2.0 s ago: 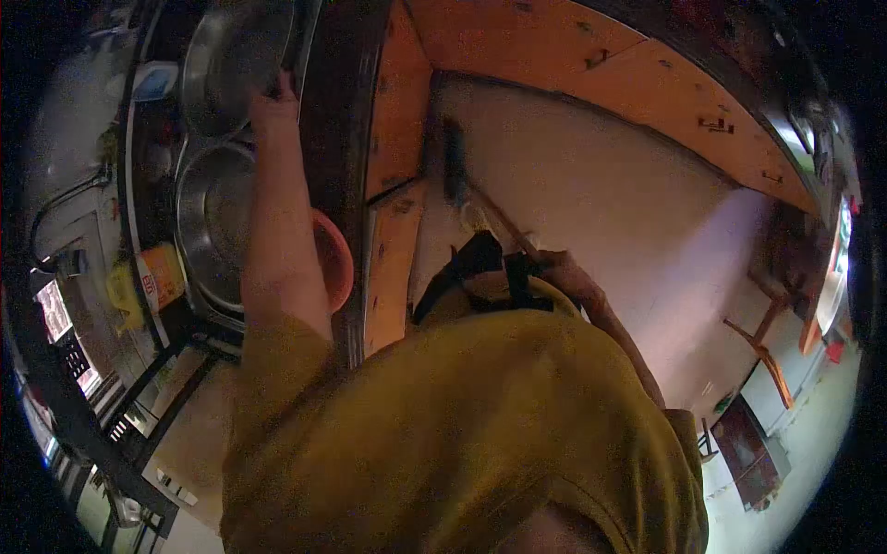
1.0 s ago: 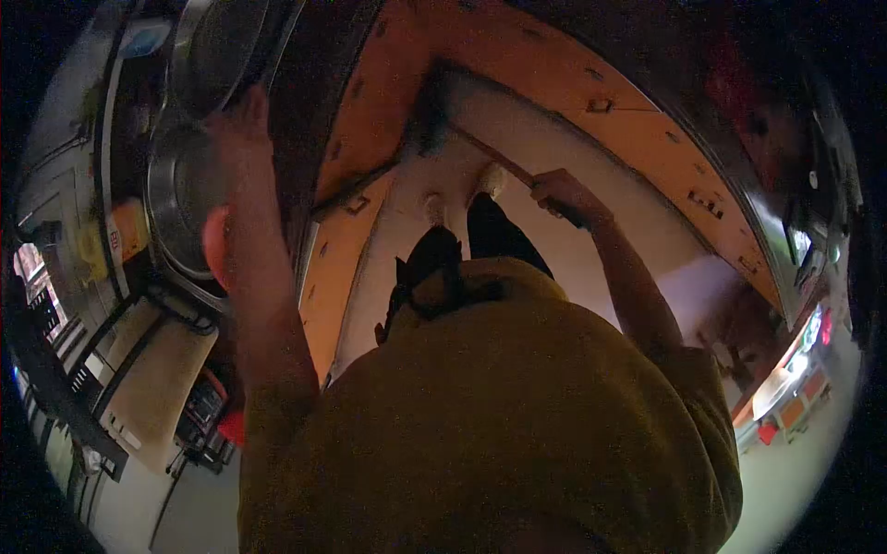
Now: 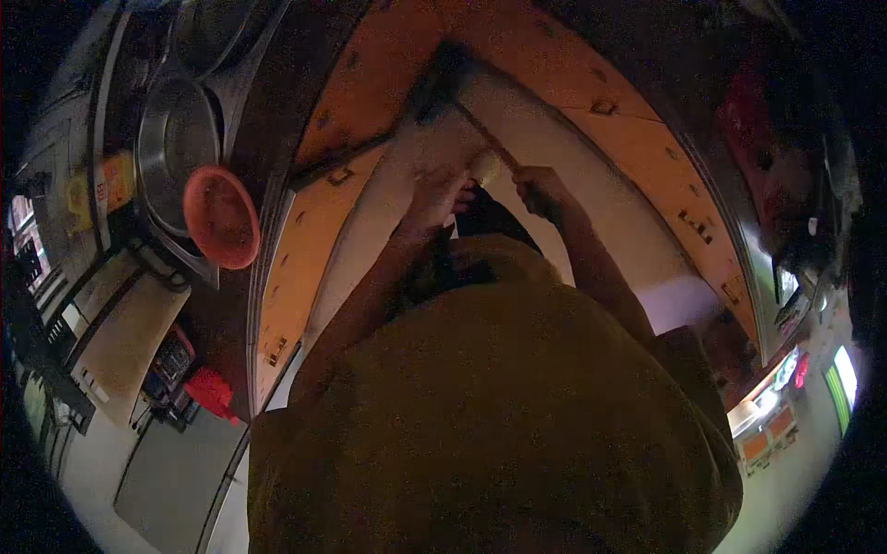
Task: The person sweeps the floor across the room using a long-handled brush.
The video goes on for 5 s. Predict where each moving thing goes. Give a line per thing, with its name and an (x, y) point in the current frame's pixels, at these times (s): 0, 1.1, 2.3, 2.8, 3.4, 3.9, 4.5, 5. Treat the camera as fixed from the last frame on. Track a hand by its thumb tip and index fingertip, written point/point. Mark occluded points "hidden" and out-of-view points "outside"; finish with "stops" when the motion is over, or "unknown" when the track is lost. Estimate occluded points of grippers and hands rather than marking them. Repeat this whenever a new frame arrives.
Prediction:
long-handled blue broom: (488, 136) (478, 137) (473, 138) (477, 141) (478, 149) (486, 164) (515, 176) (470, 183)
left hand: (468, 171)/(472, 177) (443, 176)/(448, 187) (448, 174)/(454, 184) (450, 176)/(455, 183) (451, 167)/(455, 181) (459, 176)/(461, 183) (466, 169)/(471, 180) (452, 185)/(455, 190)
right hand: (516, 175)/(520, 182) (500, 179)/(509, 185) (494, 181)/(500, 182) (513, 190)/(518, 195) (511, 194)/(514, 197) (502, 218)/(503, 207) (540, 226)/(536, 233) (501, 227)/(507, 226)

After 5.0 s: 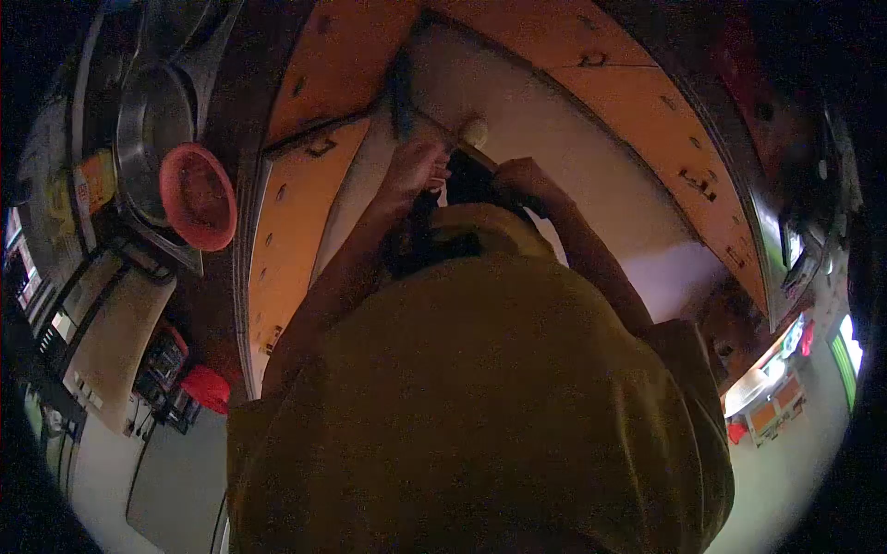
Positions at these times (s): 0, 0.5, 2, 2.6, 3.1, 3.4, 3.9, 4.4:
long-handled blue broom: (457, 141) (498, 143) (485, 163) (497, 245) (436, 207) (477, 262) (502, 350) (491, 355)
left hand: (438, 142)/(442, 149) (446, 149)/(449, 149) (403, 178)/(409, 187) (399, 199)/(403, 199) (380, 220)/(382, 214) (411, 248)/(409, 244) (446, 310)/(440, 302) (435, 315)/(432, 309)
right hand: (494, 186)/(500, 185) (528, 205)/(522, 191) (500, 203)/(500, 216) (486, 288)/(485, 289) (446, 249)/(444, 247) (478, 309)/(472, 312) (489, 385)/(487, 390) (466, 383)/(462, 385)

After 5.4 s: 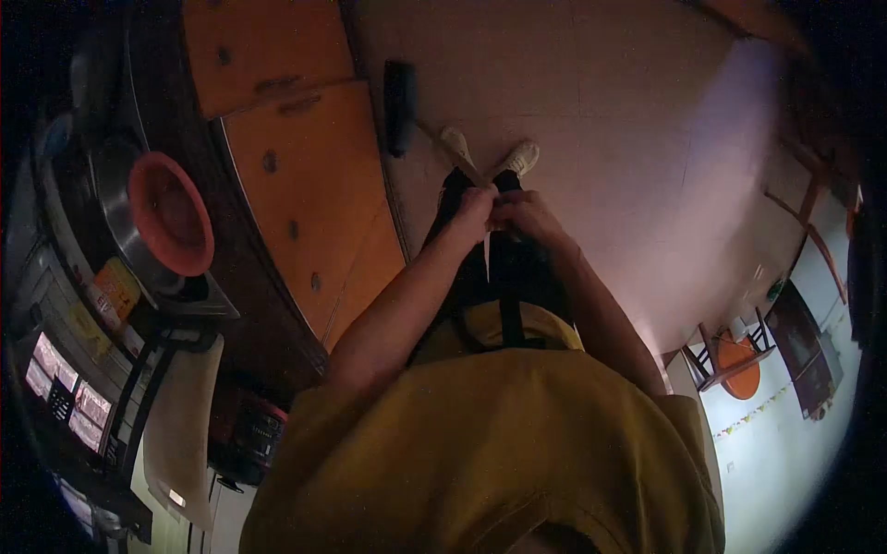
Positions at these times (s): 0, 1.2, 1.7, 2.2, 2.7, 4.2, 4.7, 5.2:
long-handled blue broom: (449, 154) (544, 139) (645, 227) (638, 121) (458, 5) (682, 75) (636, 26) (680, 138)
left hand: (497, 186)/(502, 194) (552, 186)/(555, 193) (629, 264)/(622, 270) (628, 168)/(622, 176) (490, 28)/(490, 36) (655, 100)/(646, 96) (601, 83)/(589, 77) (644, 176)/(638, 171)
right hand: (494, 212)/(491, 212) (554, 219)/(547, 203) (630, 284)/(625, 273) (654, 220)/(646, 193) unknown

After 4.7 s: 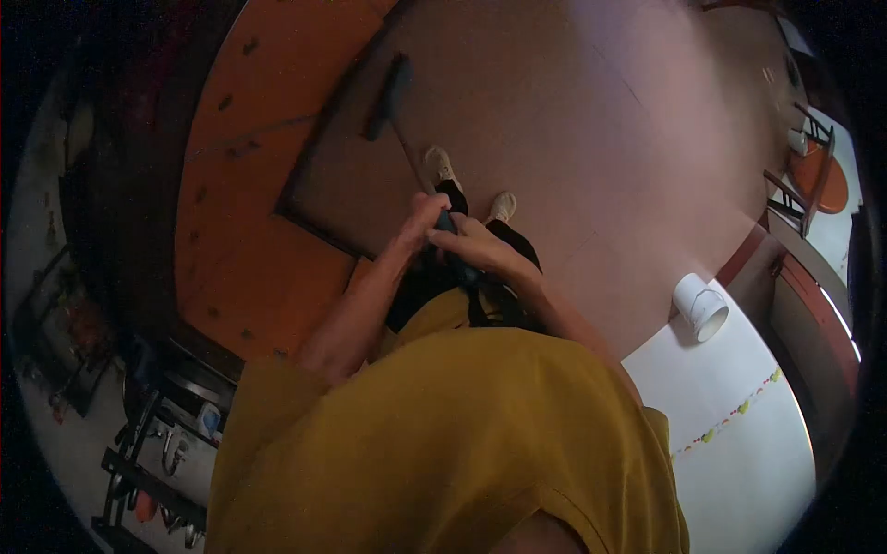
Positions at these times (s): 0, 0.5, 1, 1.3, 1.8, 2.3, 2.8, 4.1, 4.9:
long-handled blue broom: (413, 162) (531, 180) (487, 149) (390, 132) (485, 108) (628, 119) (529, 60) outside outside
left hand: (447, 209)/(441, 205) (535, 232)/(528, 232) (506, 200)/(498, 206) (431, 154)/(430, 165) (520, 149)/(517, 155) (610, 152)/(603, 152) (549, 79)/(551, 87) (549, 3)/(546, 5) (612, 19)/(605, 25)
right hand: (434, 235)/(436, 239) (514, 251)/(510, 250) (483, 248)/(489, 231) (445, 209)/(441, 193) (535, 176)/(526, 170) (615, 181)/(617, 172) (607, 93)/(588, 86) outside (613, 3)/outside

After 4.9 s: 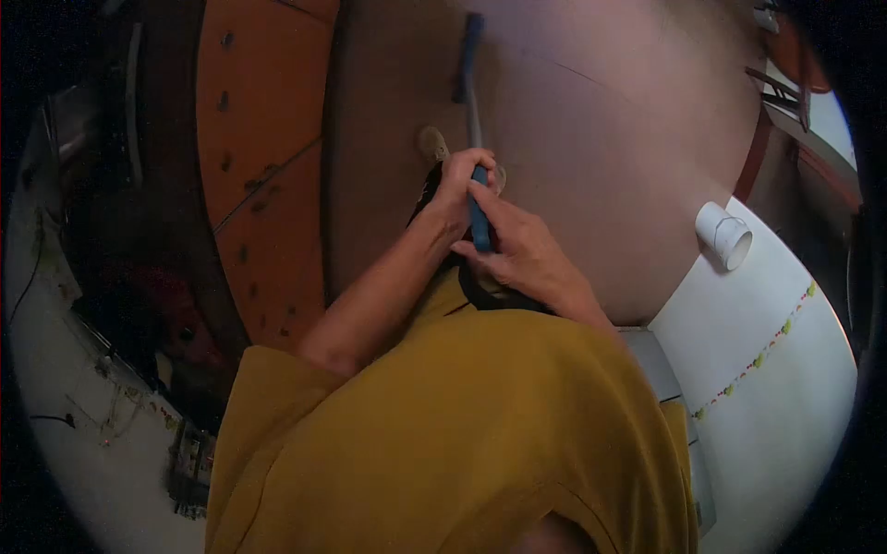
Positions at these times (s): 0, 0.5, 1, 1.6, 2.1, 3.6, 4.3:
long-handled blue broom: (474, 125) (496, 139) (612, 181) (407, 149) (396, 2) (524, 11) (640, 100)
left hand: (491, 159)/(491, 154) (517, 164)/(515, 166) (591, 198)/(591, 201) (437, 129)/(452, 130) (453, 13)/(455, 17) (538, 64)/(536, 72) (619, 130)/(619, 143)
right hand: (461, 248)/(469, 188) (513, 215)/(523, 185) (580, 258)/(594, 233) (460, 166)/(453, 142) outside/(462, 0) (546, 80)/(557, 59) (625, 177)/(635, 158)

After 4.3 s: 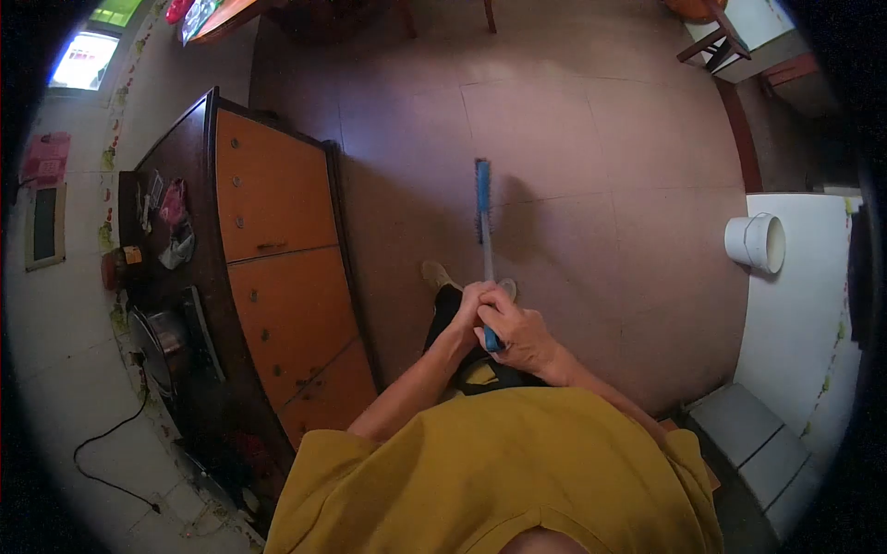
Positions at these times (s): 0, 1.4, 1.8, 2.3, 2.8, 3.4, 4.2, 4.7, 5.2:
long-handled blue broom: (488, 256) (471, 245) (552, 233) (404, 232) (339, 230) (330, 178) (346, 109) (360, 136) (367, 131)
left hand: (494, 285)/(497, 297) (487, 265)/(490, 275) (548, 264)/(546, 270) (443, 258)/(443, 261) (383, 218)/(387, 219) (372, 175)/(377, 178) (380, 126)/(382, 130) (381, 144)/(382, 148) (405, 138)/(408, 141)
right hand: (482, 334)/(484, 316) (486, 309)/(483, 296) (529, 302)/(531, 286) (447, 300)/(434, 285) (353, 213)/(349, 207) (344, 170)/(343, 164) (365, 126)/(364, 119) (394, 87)/(402, 117) (398, 125)/(409, 134)

